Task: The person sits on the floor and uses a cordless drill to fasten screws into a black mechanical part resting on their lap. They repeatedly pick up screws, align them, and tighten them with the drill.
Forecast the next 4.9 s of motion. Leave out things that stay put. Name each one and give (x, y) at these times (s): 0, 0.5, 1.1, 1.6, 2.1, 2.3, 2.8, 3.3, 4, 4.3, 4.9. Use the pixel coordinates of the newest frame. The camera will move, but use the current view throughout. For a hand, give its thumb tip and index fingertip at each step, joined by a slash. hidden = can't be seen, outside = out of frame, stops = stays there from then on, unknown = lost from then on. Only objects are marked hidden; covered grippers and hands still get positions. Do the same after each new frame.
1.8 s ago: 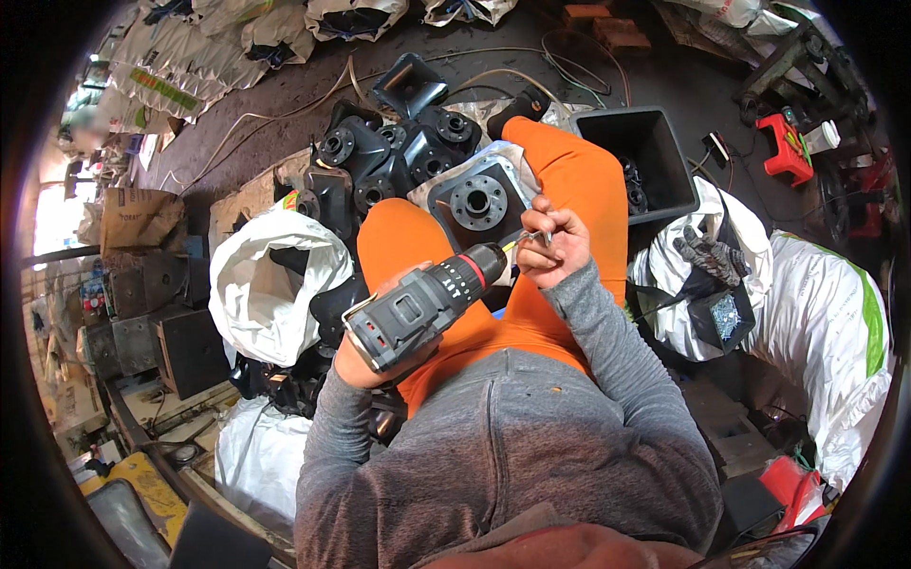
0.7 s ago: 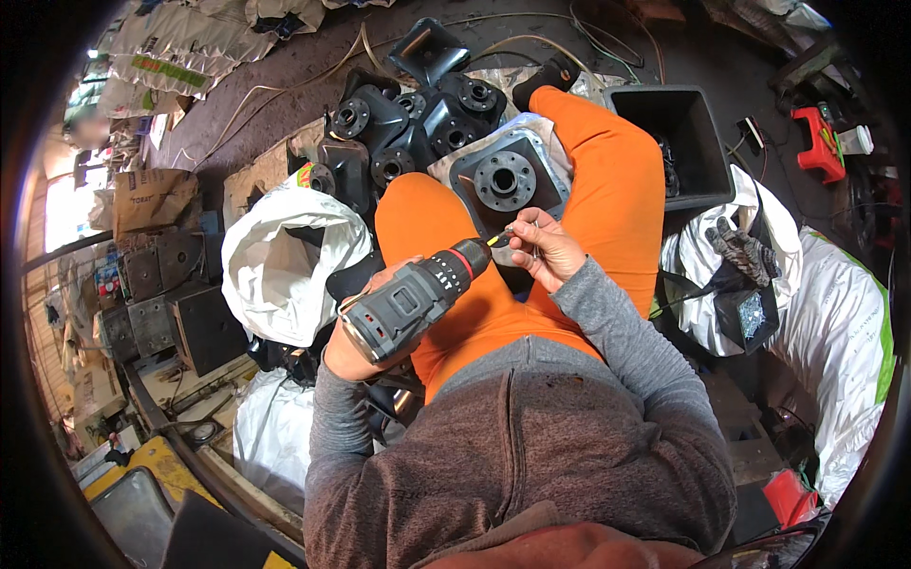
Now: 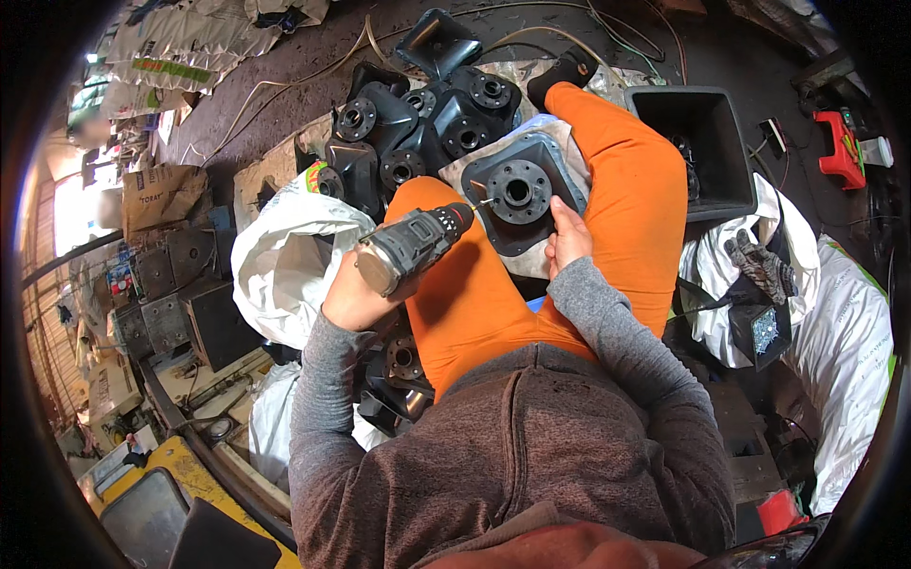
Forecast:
grey cordless drill: (413, 245) (434, 256) (445, 272) (467, 257) (483, 249) (471, 244) (480, 227) (456, 270) (467, 284) (467, 295) (458, 268)
handful of silver screws: hidden hidden hidden hidden hidden hidden hidden (580, 218) (570, 234) (567, 240) (548, 268)
left hand: (417, 282)/(415, 232) (432, 285)/(438, 233) (445, 294)/(453, 245) (458, 285)/(469, 225) (483, 283)/(483, 218) (464, 281)/(470, 224) (477, 273)/(474, 226) (477, 312)/(477, 267) (479, 319)/(488, 275) (476, 323)/(482, 261) (460, 297)/(468, 246)
right hand: (554, 201)/(549, 203) (533, 203)/(532, 210) (535, 218)/(533, 226) (524, 182)/(535, 186) (525, 184)/(529, 189) (522, 186)/(528, 185) (520, 178)/(536, 177) (586, 196)/(565, 172) (577, 207)/(565, 190) (569, 214)/(557, 200) (548, 241)/(534, 231)

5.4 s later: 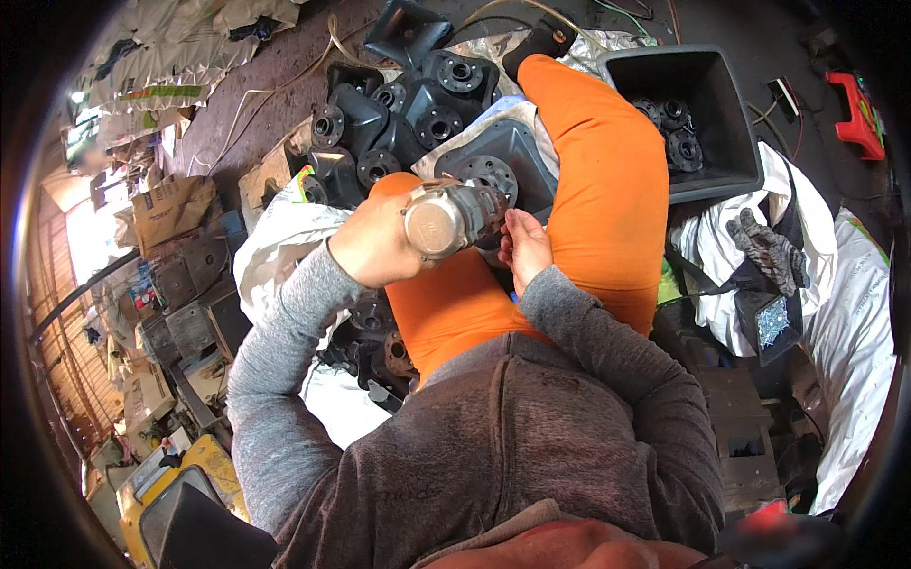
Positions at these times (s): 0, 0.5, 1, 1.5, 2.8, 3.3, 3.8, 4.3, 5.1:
grey cordless drill: (450, 218) (455, 255) (434, 254) (432, 300) (390, 246) (402, 217) (407, 239) (383, 215) (428, 313)
left hand: (433, 259)/(446, 210) (455, 266)/(468, 199) (435, 300)/(445, 241) (433, 350)/(432, 302) (390, 289)/(385, 245) (393, 252)/(393, 220) (396, 247)/(409, 200) (400, 270)/(397, 238) (433, 358)/(427, 306)
right hand: (508, 209)/(502, 217) (506, 217)/(494, 227) (508, 211)/(499, 212) (537, 229)/(501, 227) (518, 223)/(506, 219) (509, 197)/(505, 209) (508, 214)/(500, 226) (509, 198)/(505, 204) (523, 235)/(506, 227)

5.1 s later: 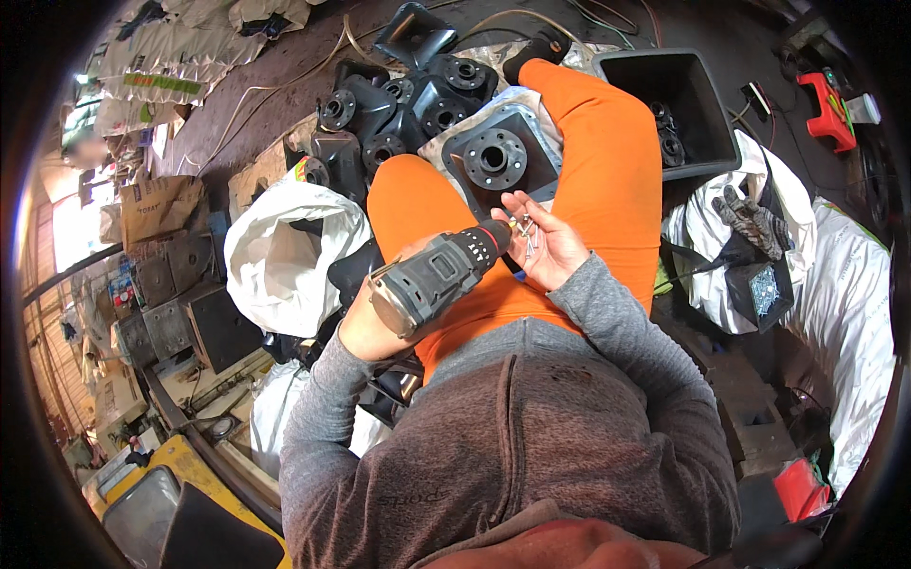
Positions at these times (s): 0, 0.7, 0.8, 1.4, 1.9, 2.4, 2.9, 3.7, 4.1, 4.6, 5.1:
grey cordless drill: (436, 279) (434, 252) (424, 234) (431, 148) (449, 168) (445, 161) (423, 306) stops
black plastic horn with round flange: (497, 159) (497, 159) (497, 159) (499, 166) (493, 182) (499, 164) (456, 121) (369, 270) stops
left hand: (448, 308)/(448, 247) (436, 283)/(445, 226) (428, 267)/(438, 216) (432, 174)/(439, 142) (440, 177)/(465, 133) (452, 202)/(460, 142) (411, 268)/(388, 221) (314, 258)/(314, 257) (331, 203)/(324, 208) (309, 222)/(302, 221) (326, 297)/(313, 260)
right hand: (532, 201)/(516, 194) (524, 186)/(505, 179) (526, 182)/(507, 176) (510, 173)/(509, 187) (507, 188)/(501, 203) (510, 175)/(507, 189) (490, 130)/(488, 139) (682, 101)/(668, 92) (698, 101)/(679, 94) (693, 97)/(671, 91) (653, 108)/(631, 94)

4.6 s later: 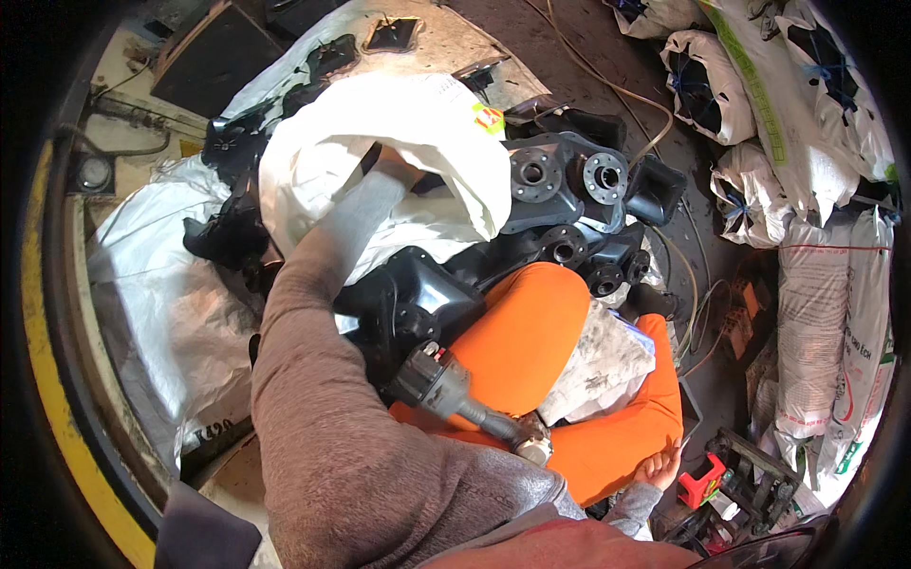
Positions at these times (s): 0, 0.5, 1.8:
black plastic horn without flange: hidden (555, 348) (594, 355)
left hand: (430, 149)/(423, 132) (464, 366)/(534, 365) (527, 383)/(535, 360)
right hand: (681, 451)/(678, 437) (667, 438)/(669, 418) (681, 408)/(685, 409)

